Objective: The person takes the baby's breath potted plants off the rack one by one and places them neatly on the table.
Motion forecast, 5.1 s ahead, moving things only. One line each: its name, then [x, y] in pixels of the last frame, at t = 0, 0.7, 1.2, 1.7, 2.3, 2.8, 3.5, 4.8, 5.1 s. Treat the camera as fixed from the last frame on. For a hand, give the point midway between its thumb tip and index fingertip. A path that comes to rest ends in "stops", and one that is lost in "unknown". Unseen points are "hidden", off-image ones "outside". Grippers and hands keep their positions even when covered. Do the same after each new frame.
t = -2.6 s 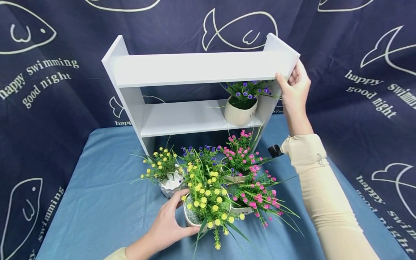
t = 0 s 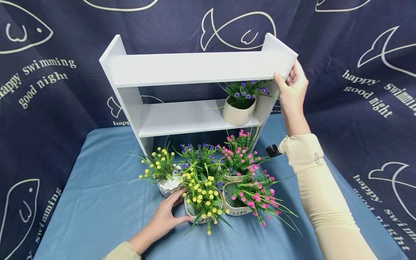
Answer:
left hand: [195, 205] [191, 200] [189, 183] [194, 158] [211, 128] [223, 114] [230, 109] [246, 109] [247, 110]

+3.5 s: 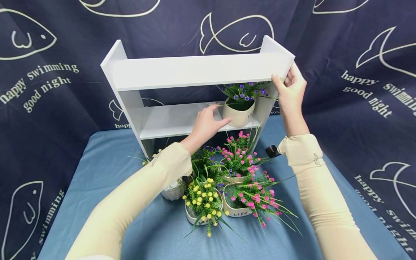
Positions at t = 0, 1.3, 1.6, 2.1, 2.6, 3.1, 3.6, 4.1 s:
purple flowers in oval cream pot: [240, 105] [241, 105] [241, 105] [239, 106] [233, 109] [227, 111] [220, 113] [205, 114]
left hand: [230, 111] [245, 111] [246, 111] [245, 117] [236, 110] [227, 113] [220, 118] [204, 119]

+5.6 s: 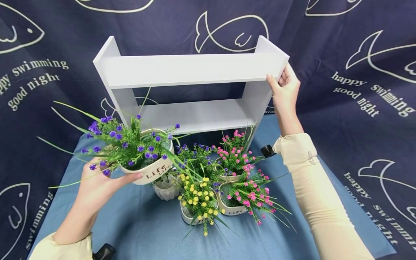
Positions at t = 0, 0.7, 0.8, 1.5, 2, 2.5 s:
purple flowers in oval cream pot: [142, 151] [134, 171] [134, 175] [144, 206] [152, 214] [157, 214]
left hand: [136, 159] [127, 176] [128, 179] [133, 211] [142, 218] [146, 219]

